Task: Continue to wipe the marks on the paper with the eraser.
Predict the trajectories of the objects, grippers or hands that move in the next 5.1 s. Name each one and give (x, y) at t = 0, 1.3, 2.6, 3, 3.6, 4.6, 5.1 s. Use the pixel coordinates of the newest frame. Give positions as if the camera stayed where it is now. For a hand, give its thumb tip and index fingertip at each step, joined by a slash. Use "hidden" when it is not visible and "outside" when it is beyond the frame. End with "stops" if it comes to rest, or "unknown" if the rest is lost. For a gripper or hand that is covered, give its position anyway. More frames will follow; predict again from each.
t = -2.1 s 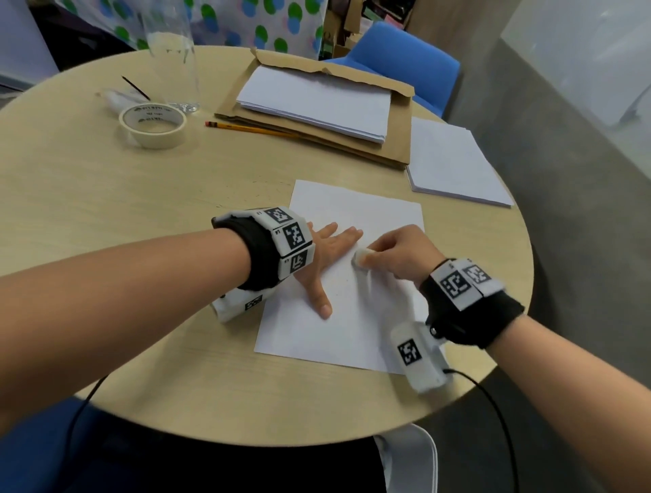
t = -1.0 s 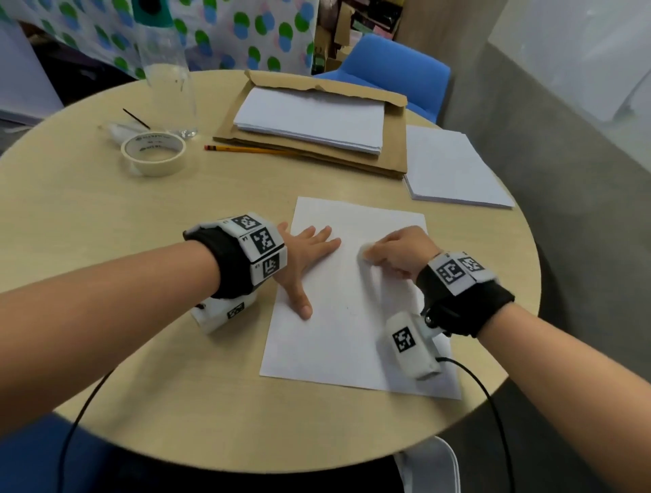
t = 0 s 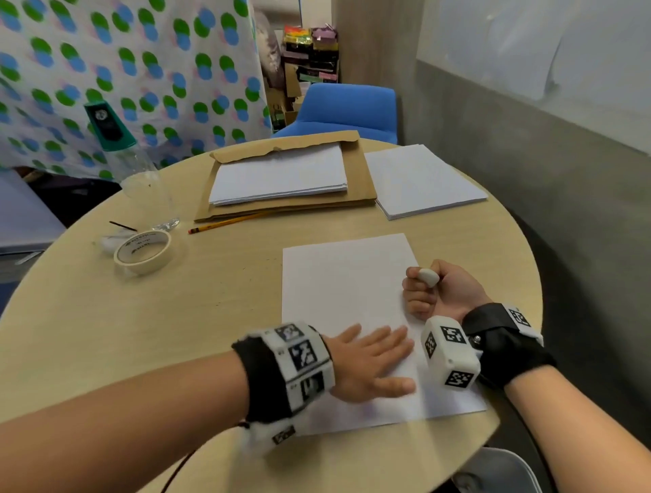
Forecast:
small white eraser: (428, 276) (426, 279) (383, 310) (390, 298) (363, 335) (365, 329) (372, 314)
left hand: (410, 379)/(407, 332) (349, 365)/(353, 322) (372, 361)/(374, 278) stops
right hand: (431, 284)/(416, 275) (429, 286)/(415, 278) (382, 314)/(384, 309) (387, 304)/(390, 300) (368, 344)/(371, 338) (367, 336)/(371, 329) (372, 322)/(376, 316)

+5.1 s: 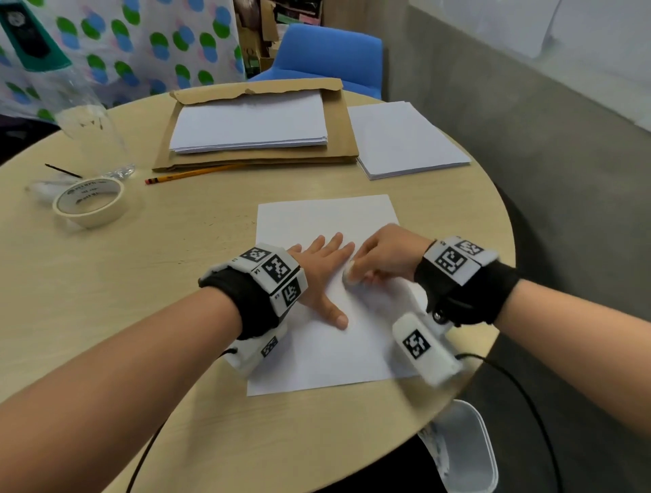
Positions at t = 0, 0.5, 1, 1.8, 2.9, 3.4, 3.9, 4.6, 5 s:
small white eraser: (349, 275) (363, 257) (356, 288) (342, 299) (418, 252) (418, 252) (393, 226) (370, 254) (380, 242)
left hand: (346, 326)/(353, 240) (345, 326)/(355, 240) (345, 328)/(357, 242) (344, 332)/(358, 241) (359, 357)/(382, 313) (345, 296)/(340, 256) (356, 296)/(362, 226) (356, 302)/(357, 223) (357, 303)/(361, 224)
right hand: (349, 283)/(353, 277) (360, 265)/(363, 258) (357, 297)/(357, 289) (343, 309)/(348, 308) (417, 256)/(411, 249) (414, 257)/(409, 251) (390, 224)/(391, 225) (366, 251)/(373, 256) (373, 238)/(381, 243)

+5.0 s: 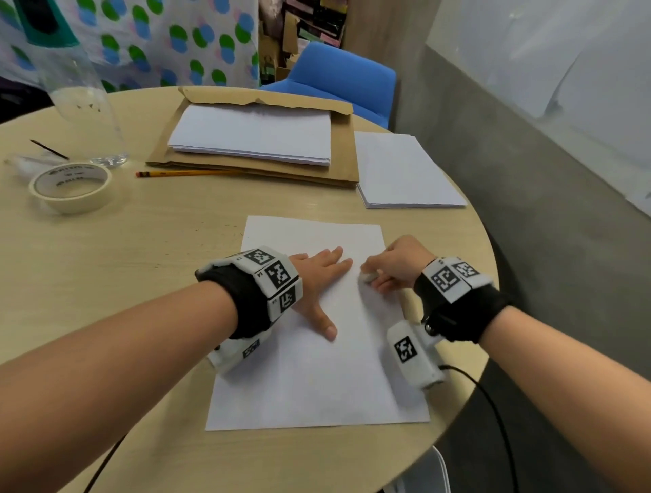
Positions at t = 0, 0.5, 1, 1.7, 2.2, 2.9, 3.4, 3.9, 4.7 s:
small white eraser: (367, 274) (359, 286) (349, 312) (337, 300) (364, 282) (373, 285) (376, 277) (347, 298) (372, 302)
left hand: (335, 335)/(351, 253) (337, 335)/(356, 257) (339, 336)/(357, 258) (338, 338)/(358, 256) (338, 337)/(353, 255) (338, 339)/(363, 263) (337, 339)/(361, 263) (337, 339)/(359, 260) (357, 337)/(365, 254)
right hand: (362, 270)/(368, 276) (355, 285)/(360, 288) (349, 321)/(352, 313) (339, 302)/(344, 298) (359, 281)/(364, 281) (370, 285)/(376, 286) (376, 277)/(381, 278) (347, 298)/(352, 300) (366, 303)/(374, 302)

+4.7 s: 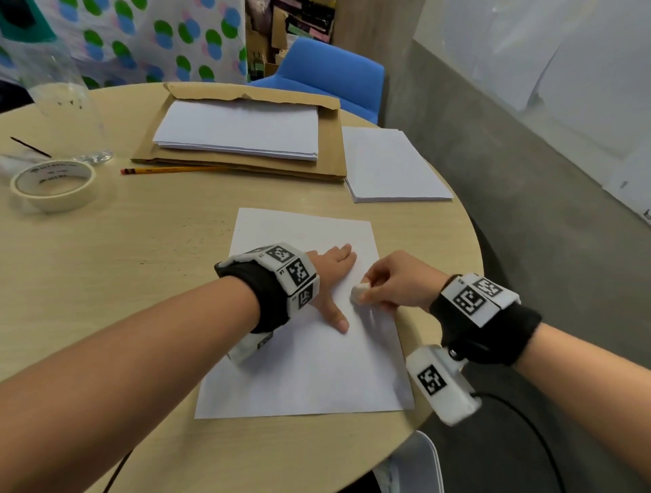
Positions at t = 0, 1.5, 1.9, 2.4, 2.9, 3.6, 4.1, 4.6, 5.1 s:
small white eraser: (359, 294) (370, 269) (373, 269) (368, 286) (379, 311) (377, 308) (370, 307) (379, 297) (374, 309)
left hand: (346, 328)/(353, 247) (353, 329)/(362, 253) (353, 329)/(361, 252) (352, 332)/(363, 253) (351, 332)/(362, 253) (352, 332)/(362, 253) (355, 333)/(371, 261) (348, 358)/(373, 270) (348, 357)/(371, 270)
right hand: (353, 295)/(362, 294) (361, 269)/(371, 268) (365, 268)/(373, 264) (364, 287)/(365, 280) (380, 314)/(367, 305) (379, 312)/(367, 302) (366, 307)/(366, 301) (371, 299)/(378, 296) (367, 315)/(374, 311)

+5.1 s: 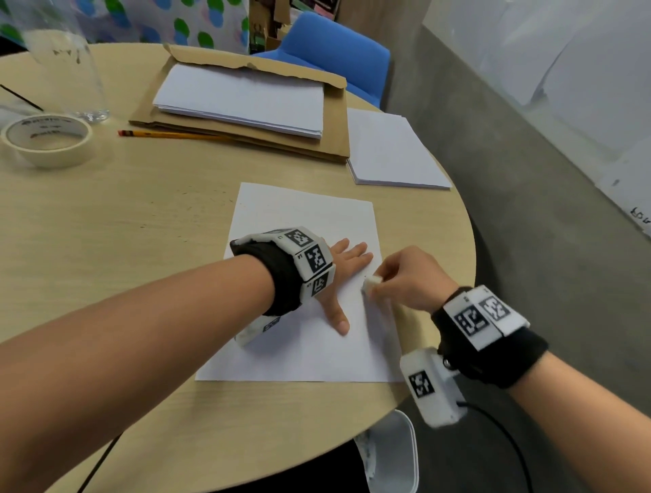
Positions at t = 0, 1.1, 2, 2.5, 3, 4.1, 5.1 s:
small white eraser: (371, 286) (366, 275) (355, 263) (358, 310) (336, 262) (331, 285) (327, 276)
left hand: (343, 330)/(369, 250) (343, 331)/(369, 249) (281, 308)/(323, 229) (279, 309)/(321, 230) (278, 302)/(338, 247) (319, 325)/(327, 230) (309, 326)/(327, 232)
right hand: (364, 291)/(371, 289) (359, 277)/(368, 277) (351, 259)/(352, 261) (352, 308)/(339, 304) (333, 262)/(332, 260) (323, 288)/(330, 286) (321, 279)/(326, 279)

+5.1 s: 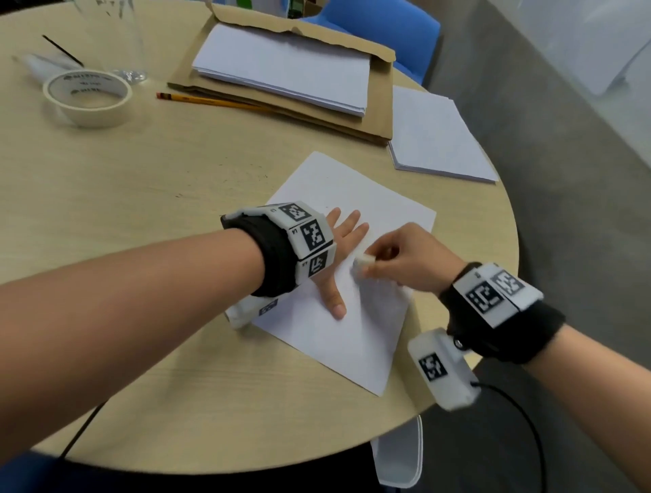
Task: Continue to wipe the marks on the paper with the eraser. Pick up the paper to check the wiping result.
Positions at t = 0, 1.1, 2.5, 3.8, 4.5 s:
white sheet of paper: (341, 262) (341, 262) (341, 262) (414, 71) (320, 259)
small white eraser: (362, 265) (360, 255) (421, 213) (481, 135) (398, 233)
left hand: (338, 315)/(363, 219) (335, 315)/(367, 220) (329, 293)/(362, 217) outside (304, 302)/(335, 218)
right hand: (356, 268)/(360, 269) (354, 255)/(354, 249) (410, 218)/(424, 223) (471, 137)/(472, 123) (391, 228)/(389, 234)

